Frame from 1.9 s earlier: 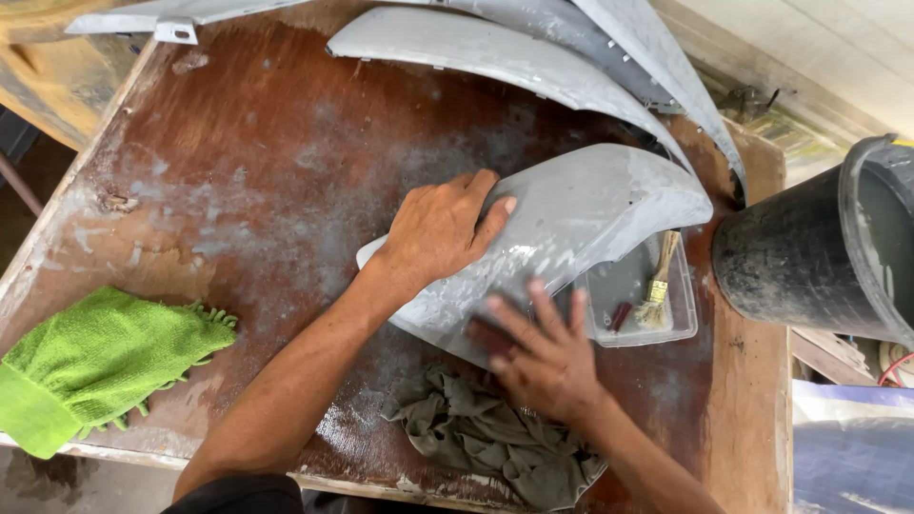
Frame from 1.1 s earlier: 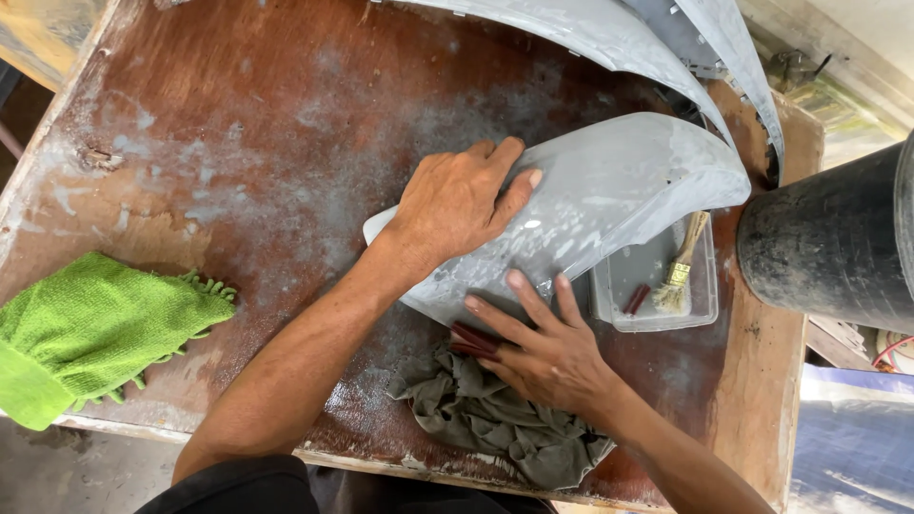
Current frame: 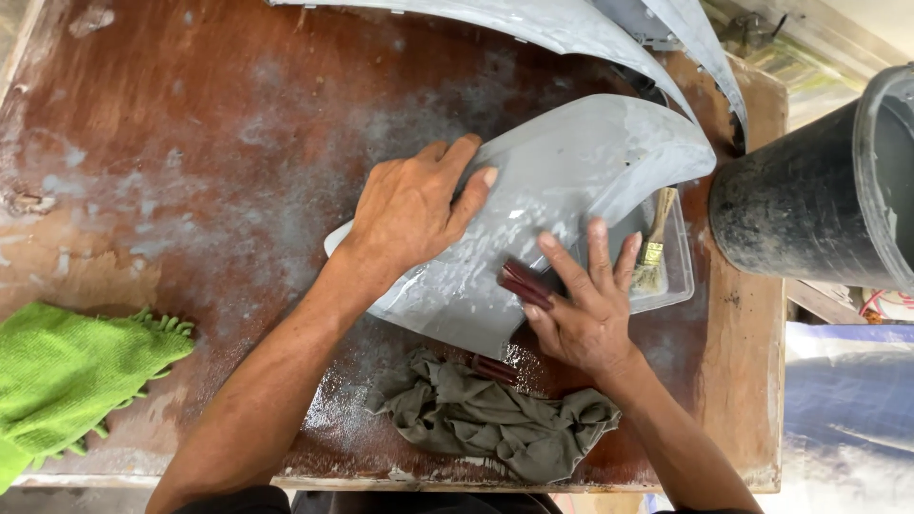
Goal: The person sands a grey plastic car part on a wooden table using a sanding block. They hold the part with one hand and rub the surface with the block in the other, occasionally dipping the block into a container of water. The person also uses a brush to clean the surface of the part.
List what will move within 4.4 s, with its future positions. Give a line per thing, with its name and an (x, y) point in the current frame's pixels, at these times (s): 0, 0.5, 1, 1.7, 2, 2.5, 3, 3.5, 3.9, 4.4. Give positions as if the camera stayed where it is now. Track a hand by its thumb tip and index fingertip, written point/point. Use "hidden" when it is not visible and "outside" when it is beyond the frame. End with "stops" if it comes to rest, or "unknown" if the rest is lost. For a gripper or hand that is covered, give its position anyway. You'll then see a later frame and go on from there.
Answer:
wide grey plastic body panel: (531, 211) (535, 211) (534, 215) (531, 210) (529, 212) (533, 208) (529, 206) (527, 202) (525, 199) (522, 195)
dark red sanding block: (527, 284) (544, 256) (555, 232) (528, 247) (563, 206) (489, 263) (464, 287) (455, 306) (445, 321) (440, 327)
left hand: (486, 180)/(475, 148) (487, 176)/(478, 144) (486, 170)/(478, 143) (486, 170)/(480, 144) (482, 167)/(478, 152) (480, 164)/(475, 155) (476, 163)/(474, 159) (468, 159)/(463, 161) stops
right hand: (524, 306)/(514, 284) (541, 278)/(528, 251) (550, 252)/(537, 211) (523, 267)/(511, 232) (554, 219)/(541, 181) (486, 284)/(474, 245) (471, 307)/(450, 274) (457, 322)/(463, 308) (451, 341)/(450, 324) (445, 346)/(467, 347)

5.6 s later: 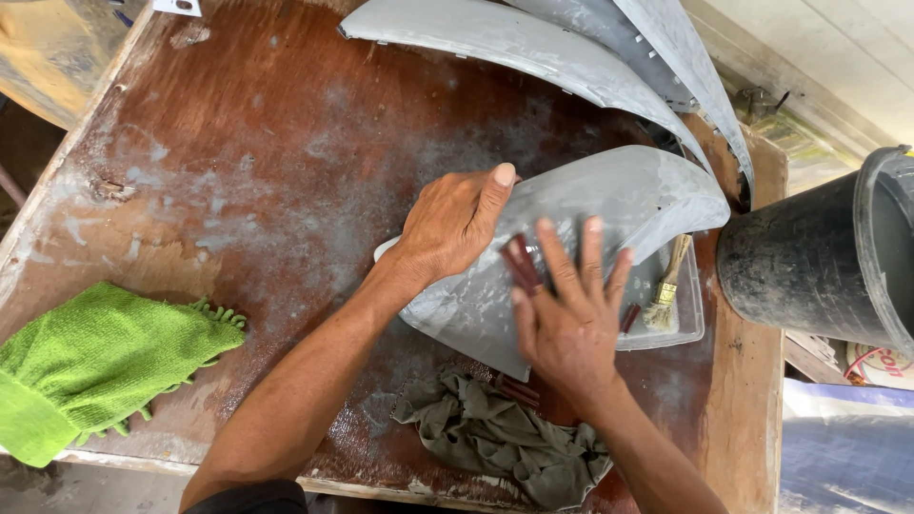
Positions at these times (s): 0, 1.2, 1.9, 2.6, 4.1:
dark red sanding block: (523, 266) (450, 334) (524, 273) (512, 271) (442, 320)
right hand: (520, 287)/(511, 249) (456, 357)/(471, 355) (521, 294)/(520, 262) (507, 289)/(500, 255) (447, 346)/(464, 339)

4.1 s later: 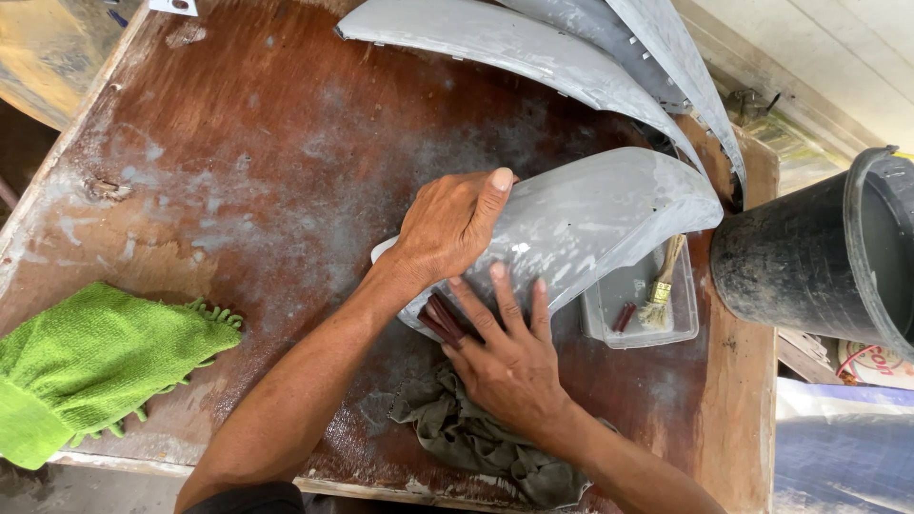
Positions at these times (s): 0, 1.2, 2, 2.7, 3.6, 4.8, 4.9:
dark red sanding block: (443, 320) (529, 296) (511, 371) (458, 370) (458, 359) (527, 341) (526, 353)
left hand: (501, 176)/(477, 231) (503, 182)/(476, 227) (524, 215)/(501, 189) (522, 220)/(502, 190) (524, 226)/(509, 186) stops
right hand: (448, 346)/(464, 338) (527, 305)/(531, 300) (512, 383)/(495, 361) (471, 385)/(491, 383) (471, 365)/(454, 344) (529, 363)/(523, 340) (529, 373)/(517, 350)

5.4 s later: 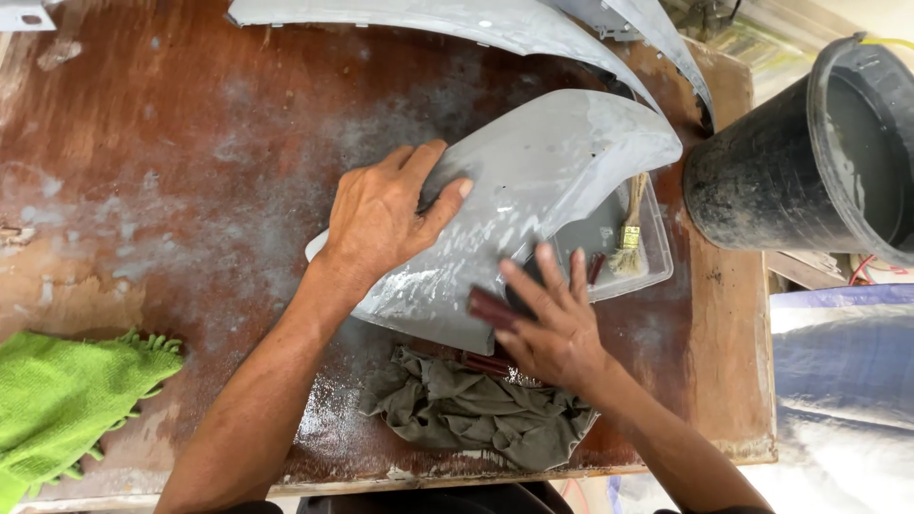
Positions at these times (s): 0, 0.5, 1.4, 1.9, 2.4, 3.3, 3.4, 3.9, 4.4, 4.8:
wide grey plastic body panel: (500, 208) (511, 201) (523, 192) (522, 191) (522, 190) (517, 188) (517, 188) (512, 189) (508, 194) (504, 196)
dark red sanding block: (494, 310) (505, 280) (565, 199) (570, 190) (575, 186) (598, 160) (584, 168) (555, 170) (540, 160) (528, 150)
left hand: (459, 190)/(441, 150) (469, 186)/(448, 145) (472, 172)/(462, 144) (469, 171)/(460, 145) (470, 170)/(461, 141) (467, 168)/(458, 140) (465, 165)/(456, 139) (465, 168)/(455, 139) (463, 167)/(454, 140) (457, 164)/(454, 141)
right hand: (496, 330)/(489, 311) (505, 299)/(488, 278) (567, 217)/(546, 205) (571, 209)/(547, 200) (574, 208)/(554, 199) (596, 177)/(582, 163) (579, 186)/(563, 172) (550, 188)/(536, 183) (538, 183)/(525, 187) (522, 171)/(518, 179)

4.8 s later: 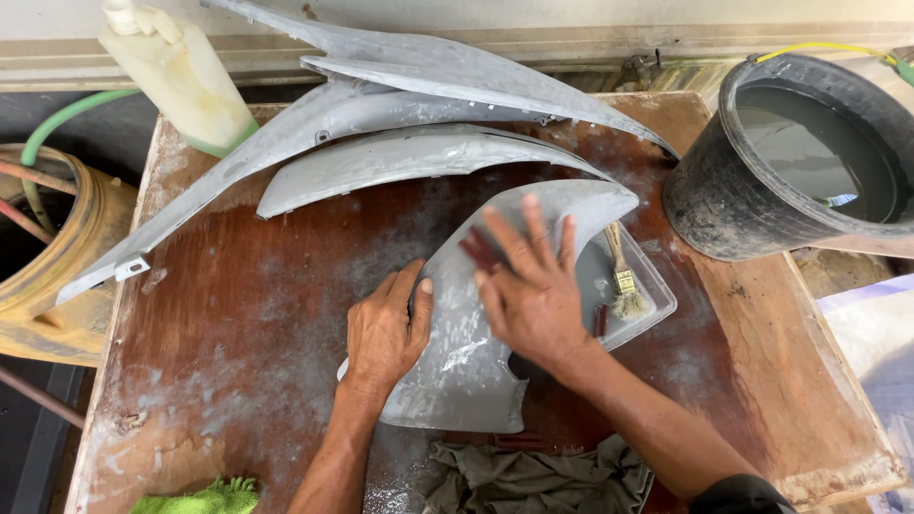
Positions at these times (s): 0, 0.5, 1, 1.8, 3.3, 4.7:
dark red sanding block: (481, 251) (463, 267) (473, 275) (502, 260) (484, 336) (504, 321)
right hand: (479, 271)/(486, 274) (467, 287)/(457, 273) (476, 295)/(476, 286) (496, 279)/(494, 272) (485, 355)/(473, 334) (507, 339)/(487, 317)

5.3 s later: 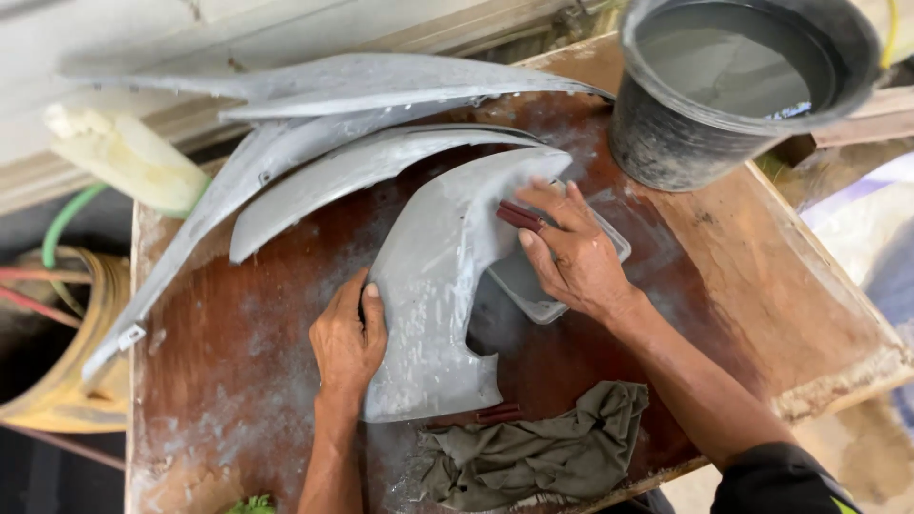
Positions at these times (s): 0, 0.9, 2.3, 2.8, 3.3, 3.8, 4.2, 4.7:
wide grey plastic body panel: (440, 271) (424, 294) stops
dark red sanding block: (520, 217) hidden (550, 256) (542, 266) (492, 307) (484, 355) (498, 381) (509, 404)
left hand: (368, 290)/(369, 273) (542, 289)/(525, 273) (548, 296)/(532, 283) (547, 306)/(531, 280) (445, 303)/(443, 281) (436, 298)/(396, 260) (438, 297)/(401, 261) (447, 303)/(405, 262)
right hand: (520, 235)/(518, 237) (544, 268)/(550, 264) (553, 276)/(578, 277) (549, 288)/(569, 287) (493, 327)/(484, 318) (479, 362)/(484, 363) (488, 380)/(469, 371) (509, 391)/(482, 404)

